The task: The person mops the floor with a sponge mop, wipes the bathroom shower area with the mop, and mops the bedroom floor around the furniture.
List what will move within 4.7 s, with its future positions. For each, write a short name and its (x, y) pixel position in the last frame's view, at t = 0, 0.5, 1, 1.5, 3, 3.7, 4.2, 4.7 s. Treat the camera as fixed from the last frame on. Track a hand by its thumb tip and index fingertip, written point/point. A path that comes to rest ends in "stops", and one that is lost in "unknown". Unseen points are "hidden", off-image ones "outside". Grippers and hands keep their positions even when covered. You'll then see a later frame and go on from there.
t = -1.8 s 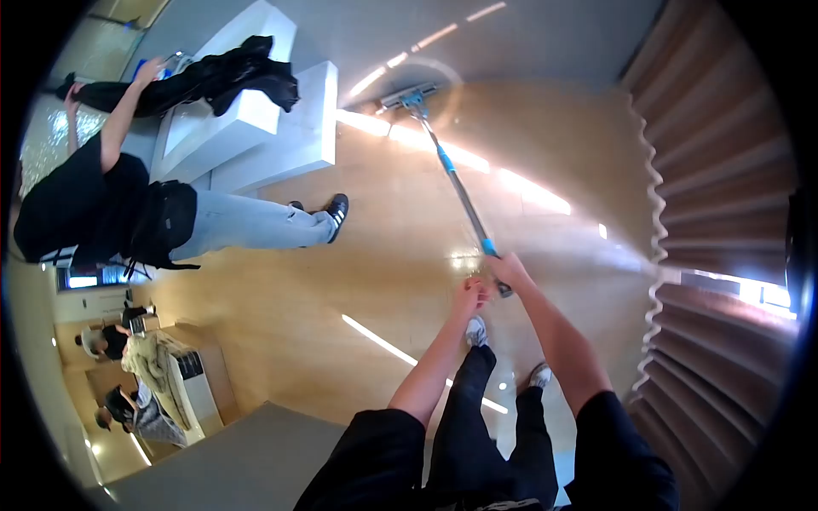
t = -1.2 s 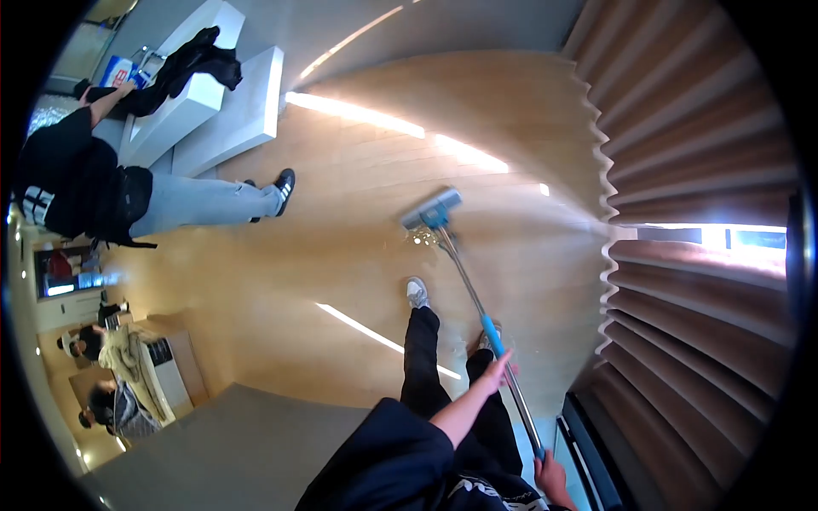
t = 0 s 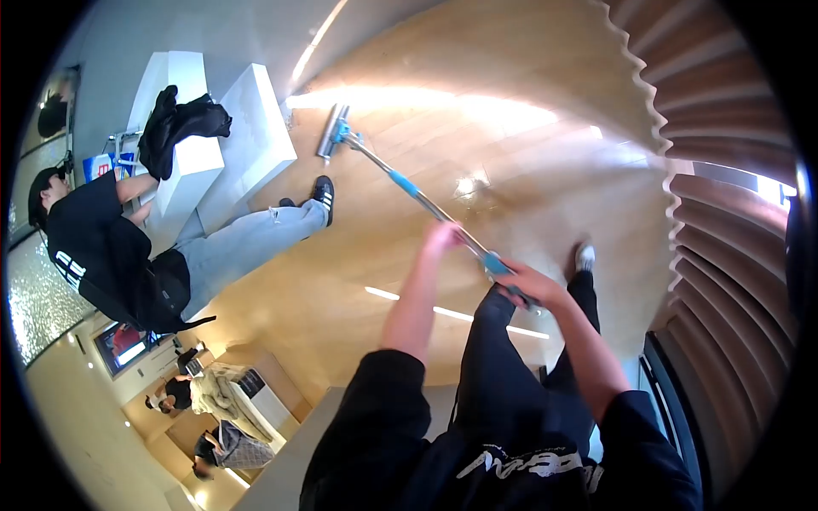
blue sponge mop with metal pole: (404, 184) (532, 171) (536, 122) (346, 87) (449, 74) (338, 59) (459, 30) (460, 30)
left hand: (459, 223)/(459, 226) (564, 189)/(569, 201) (587, 147)/(571, 154) (382, 117)/(377, 120) (500, 81)/(491, 88) (383, 68)/(381, 69) (516, 51)/(504, 58) (525, 52)/(515, 55)
right hand: (504, 282)/(498, 276) (693, 296)/(685, 266) (716, 209)/(693, 184) (436, 105)/(432, 88) (596, 79)/(591, 74) (428, 43)/(448, 51) (612, 55)/(629, 73) (629, 59)/(650, 77)

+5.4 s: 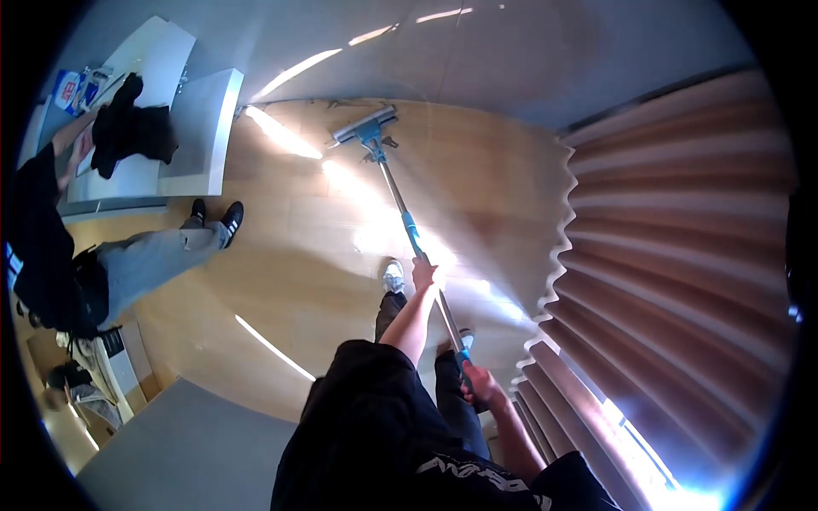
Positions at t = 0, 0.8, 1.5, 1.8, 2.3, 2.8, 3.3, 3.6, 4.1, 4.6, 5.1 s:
blue sponge mop with metal pole: (409, 225) (456, 323) (386, 158) (430, 186) (463, 272) (337, 171) (409, 158) (482, 193) (498, 285) (447, 273) (329, 323)
left hand: (437, 266)/(427, 264) (481, 350)/(472, 345) (427, 183)/(426, 186) (468, 225)/(456, 223) (494, 326)/(482, 320) (375, 196)/(376, 201) (443, 181)/(439, 183) (504, 220)/(498, 219) (489, 303)/(495, 316) (422, 379)/(431, 384) (302, 434)/(311, 435)
right hand: (468, 362)/(464, 379) (507, 456)/(512, 451) (498, 250)/(502, 268) (527, 318)/(525, 335) (517, 439)/(515, 452) (428, 280)/(443, 304) (522, 252)/(523, 273) (577, 314)/(570, 328) (486, 409)/(471, 415) (436, 295)/(449, 280) (334, 354)/(350, 331)

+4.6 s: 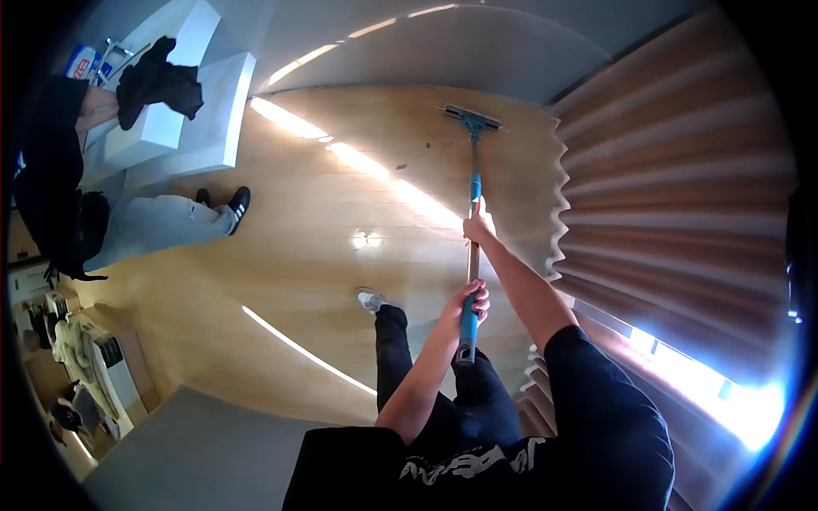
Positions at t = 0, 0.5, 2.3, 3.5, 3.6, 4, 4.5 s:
blue sponge mop with metal pole: (476, 189) (363, 254) (385, 474) (329, 263) (336, 279) (407, 394) (450, 462)
left hand: (470, 284)/(480, 288) (339, 379)/(350, 379) outside (286, 141)/(288, 148) (291, 165)/(292, 171) (407, 341)/(404, 342) (449, 438)/(450, 435)
right hand: (462, 225)/(471, 214) (363, 301)/(379, 273) (381, 447)/(383, 446) (251, 92)/(243, 138) (251, 116)/(247, 164) (403, 316)/(385, 339) (493, 447)/(474, 452)

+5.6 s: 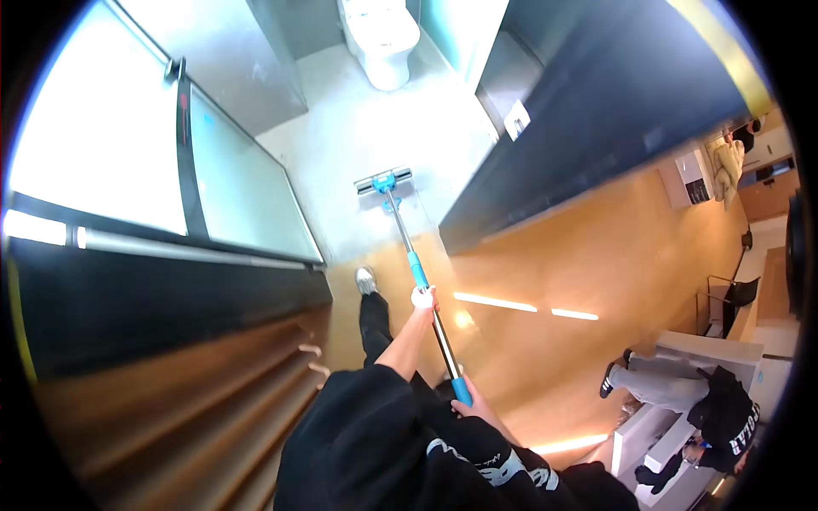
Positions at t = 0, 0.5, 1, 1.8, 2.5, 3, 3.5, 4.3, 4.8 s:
blue sponge mop with metal pole: (417, 268) (455, 25) outside (591, 2) outside (548, 41) (553, 41) (554, 36) (552, 29)
left hand: (434, 284)/(429, 286) outside unknown
right hand: (455, 401)/(460, 378) (476, 9)/(470, 13) outside (613, 7)/(608, 6) outside (577, 59)/(579, 66) (588, 64)/(591, 68) (575, 52)/(577, 55) (560, 36)/(564, 41)

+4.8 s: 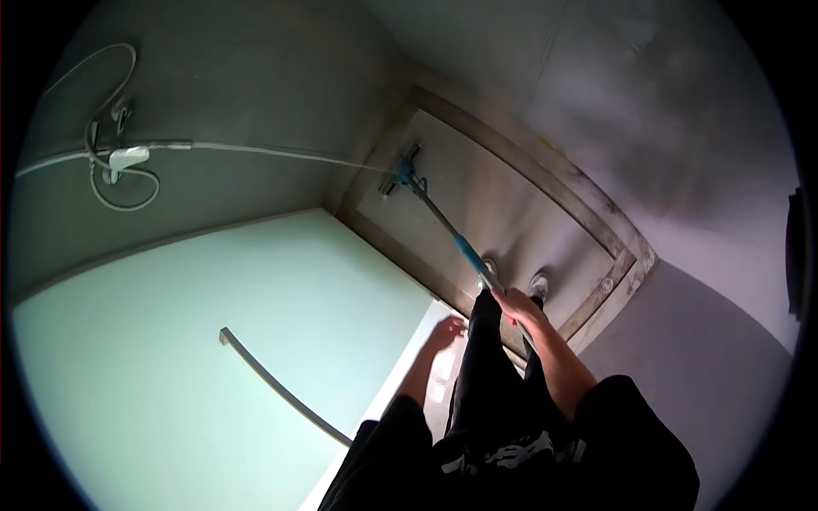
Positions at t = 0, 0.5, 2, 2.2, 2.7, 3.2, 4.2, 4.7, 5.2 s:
blue sponge mop with metal pole: (468, 252) (473, 262) (433, 264) (443, 268) (468, 282) (448, 289) (456, 306) (439, 285) (427, 268)
left hand: (461, 326)/(462, 320) (441, 233)/(448, 238) (365, 190)/(368, 203) (346, 174)/(348, 188) (351, 176)/(361, 189) (334, 189)/(338, 199) (341, 175)/(345, 187) (331, 193)/(340, 207) (354, 193)/(362, 205)
right hand: (493, 287)/(507, 311) (526, 326)/(540, 323) (477, 326)/(491, 334) (489, 340)/(504, 347) (527, 358)/(527, 367) (503, 373)/(509, 371) (515, 386)/(518, 395) (493, 355)/(503, 363) (472, 333)/(481, 344)

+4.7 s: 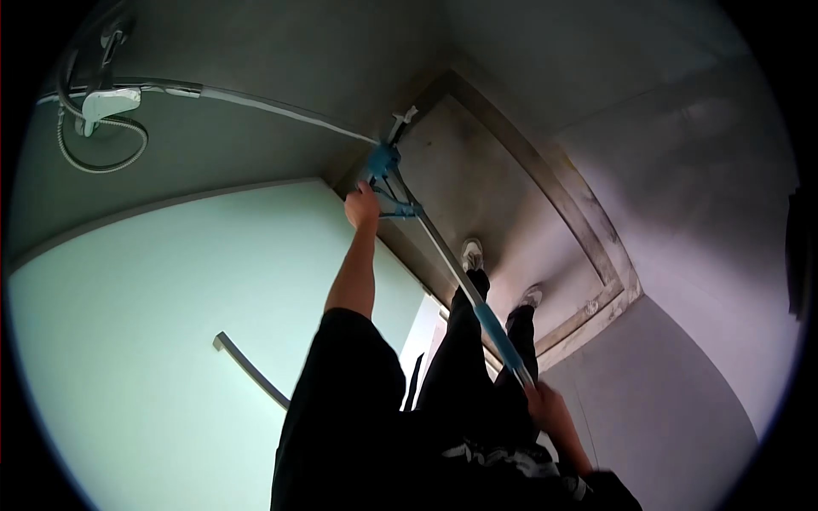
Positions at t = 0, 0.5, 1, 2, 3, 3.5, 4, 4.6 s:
blue sponge mop with metal pole: (483, 313) (469, 291) (478, 306) (504, 338) (524, 308) (525, 318) (486, 336) (471, 322)
left hand: (362, 180)/(367, 196) (392, 186)/(394, 199) (393, 182)/(397, 199) (375, 161)/(380, 178) (391, 166)/(393, 177) (395, 174)/(396, 189) (377, 175)/(375, 175) (334, 174)/(344, 183)
right hand: (529, 389)/(533, 395) (509, 364)/(512, 373) (511, 379)/(513, 386) (550, 416)/(554, 421) (532, 456)/(540, 445) (532, 469)/(543, 453) (547, 455)/(543, 451) (542, 466)/(548, 468)

